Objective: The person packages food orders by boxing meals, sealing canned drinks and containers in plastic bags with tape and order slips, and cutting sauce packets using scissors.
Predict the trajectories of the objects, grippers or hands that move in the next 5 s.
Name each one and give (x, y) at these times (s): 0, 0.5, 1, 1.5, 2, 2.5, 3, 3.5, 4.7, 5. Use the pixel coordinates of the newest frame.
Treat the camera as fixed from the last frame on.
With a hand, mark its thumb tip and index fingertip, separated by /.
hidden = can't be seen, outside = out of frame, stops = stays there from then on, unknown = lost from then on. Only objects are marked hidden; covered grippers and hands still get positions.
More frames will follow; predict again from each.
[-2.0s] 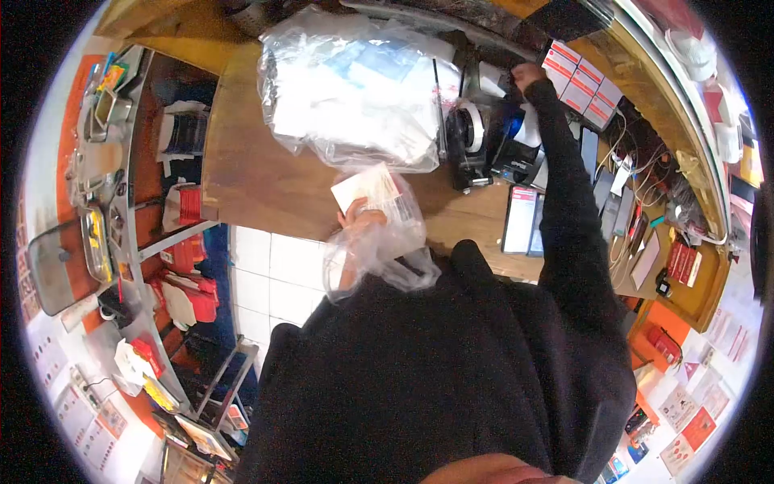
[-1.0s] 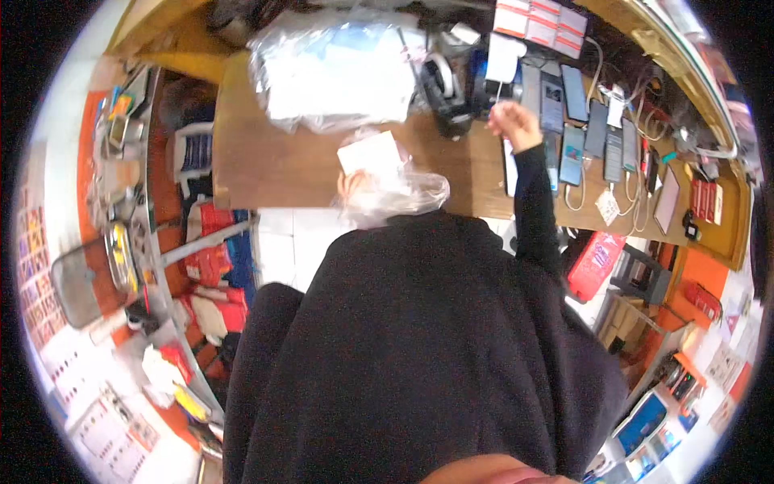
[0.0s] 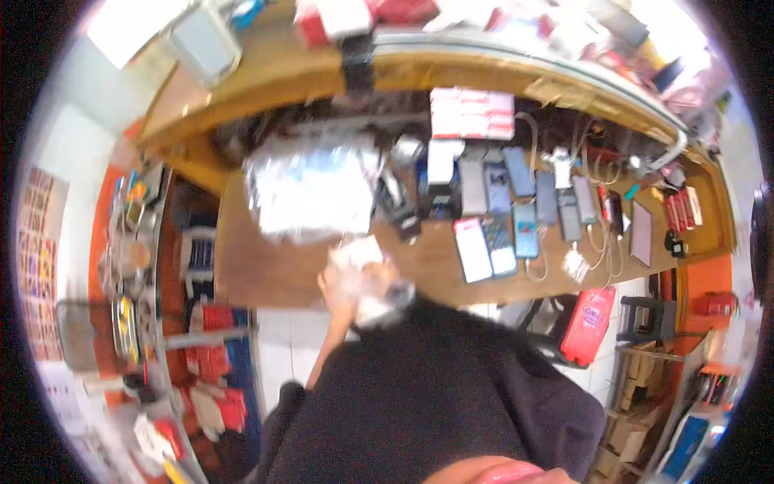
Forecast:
white and red meal box in clear plastic bag: (368, 276) (360, 269) (361, 273) (364, 270) (365, 270) (365, 271) (365, 272) (362, 273) (338, 272) (322, 279)
left hand: (353, 280)/(347, 269) (349, 281)/(344, 279) (351, 298)/(350, 291) (358, 281)/(358, 275) (356, 276)/(354, 276) (361, 284)/(360, 282) (358, 276)/(356, 275) (358, 277)/(356, 276) (387, 274)/(367, 260) (363, 258)/(340, 255)
right hand: (362, 280)/(359, 271) (363, 283)/(359, 276) (360, 286)/(356, 280) (365, 271)/(363, 267) (364, 275)/(363, 270) (366, 272)/(362, 269) (365, 272)/(363, 270) (364, 273)/(363, 272) (654, 71)/(646, 64) (645, 41)/(631, 45)

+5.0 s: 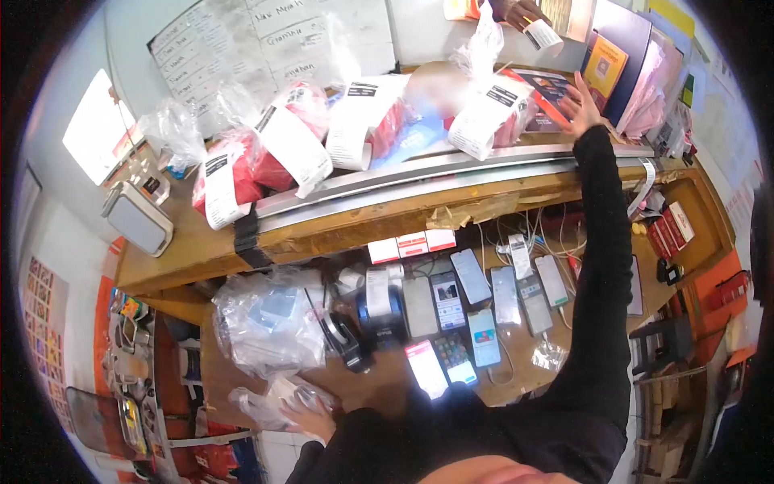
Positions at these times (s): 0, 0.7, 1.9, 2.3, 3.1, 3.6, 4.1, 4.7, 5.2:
white and red meal box in clear plastic bag: (296, 402) (299, 403) (300, 403) (300, 403) (300, 403) (300, 403) (296, 407) (591, 148) (559, 103)
white order slip with black header: (542, 34) (544, 63) (341, 398) (349, 396) (356, 394) (336, 407) (318, 417) (597, 270) (580, 116)
left hand: (314, 397)/(294, 395) (313, 408)/(305, 401) (349, 389)/(352, 383) (349, 387)/(348, 378) (372, 393)/(377, 384) (337, 416)/(335, 409) (304, 427)/(296, 424) (383, 387)/(380, 377) (392, 341)/(380, 327)
right hand: (577, 77)/(564, 87) (553, 67)/(550, 62) (375, 400)/(369, 379) (347, 355)/(350, 349) (348, 374)/(357, 376) (334, 383)/(335, 378) (310, 415)/(310, 408) (637, 174)/(604, 162) (569, 90)/(569, 95)

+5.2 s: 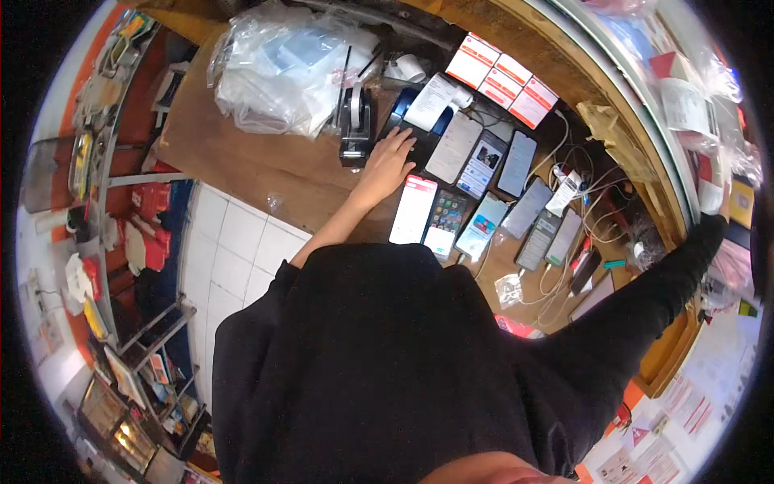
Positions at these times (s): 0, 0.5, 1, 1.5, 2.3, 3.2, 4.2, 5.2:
long white printed receipt: (431, 102) (431, 100) (460, 153) (423, 157) (415, 217) (248, 222) (105, 185) (99, 128)
left hand: (412, 163)/(412, 140) (407, 161)/(414, 138) (415, 164)/(421, 142) (406, 159)/(404, 156) (377, 216)/(375, 197) (207, 209)/(223, 205) (92, 187)/(91, 185) (90, 129)/(91, 123)
right hand: (725, 179)/(719, 177) (421, 124)/(447, 111) (462, 154)/(460, 138) (427, 160)/(433, 163) (422, 203)/(442, 199) (534, 12)/(546, 1) (102, 64)/(102, 60) (92, 58)/(96, 53)

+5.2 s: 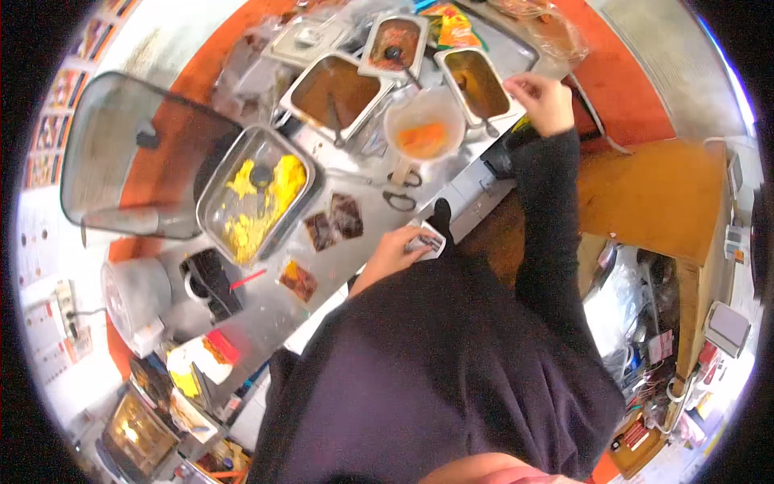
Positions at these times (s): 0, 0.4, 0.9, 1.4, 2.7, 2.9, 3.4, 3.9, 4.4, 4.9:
long white printed receipt: (427, 241) (505, 180) (528, 138) (526, 145) (377, 360) (374, 360) (343, 303) (361, 288) (375, 289) (379, 284)
joined orange sauce packets: hidden hidden hidden (552, 35) (369, 334) (369, 333) (360, 262) (345, 242) stops
black-handled scissors: (387, 186) (387, 186) (387, 186) (387, 186) (387, 186) (387, 186) (387, 186) (387, 186) (376, 187) (413, 221)
left hand: (429, 249)/(432, 235) (506, 189)/(504, 181) (533, 146)/(531, 140) (532, 152)/(528, 146) (382, 348)/(355, 352) (374, 348)/(351, 355) (336, 283)/(324, 277) (335, 268)/(332, 270) (346, 274)/(346, 274) (346, 264)/(342, 266)
right hand: (510, 88)/(516, 84) (551, 33)/(553, 34) (538, 14)/(539, 18) (562, 38)/(560, 41) (373, 323)/(373, 314) (378, 334)/(373, 317) (370, 241)/(360, 227) (362, 212)/(361, 204) (388, 203)/(379, 190) (428, 237)/(418, 221)

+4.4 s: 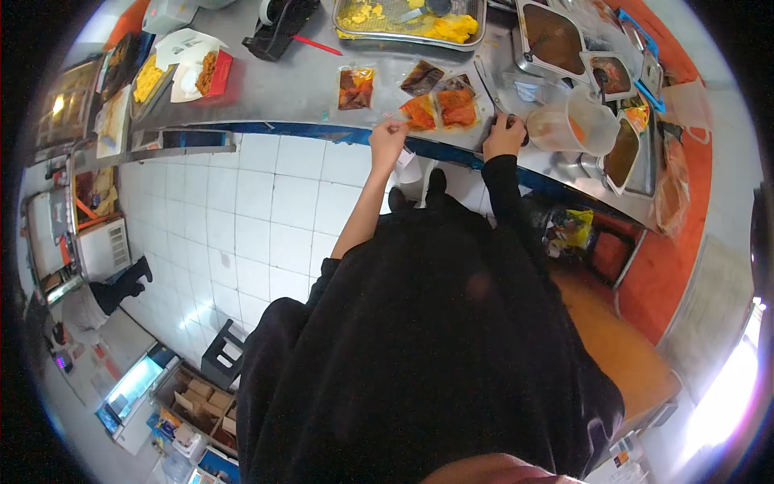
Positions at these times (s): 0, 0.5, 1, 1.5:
long white printed receipt: (408, 163) (418, 163) (455, 161) (445, 167)
joined orange sauce packets: (439, 110) (442, 110) (481, 115) (479, 127)
black-handled scissors: (499, 110) (489, 160) (489, 197) (484, 171)
left hand: (406, 127)/(403, 128) (421, 120)/(411, 118) (460, 122)/(457, 118) (454, 131)/(453, 126)
right hand: (494, 128)/(501, 114) (490, 180)/(492, 164) (489, 206)/(475, 201) (486, 173)/(470, 182)

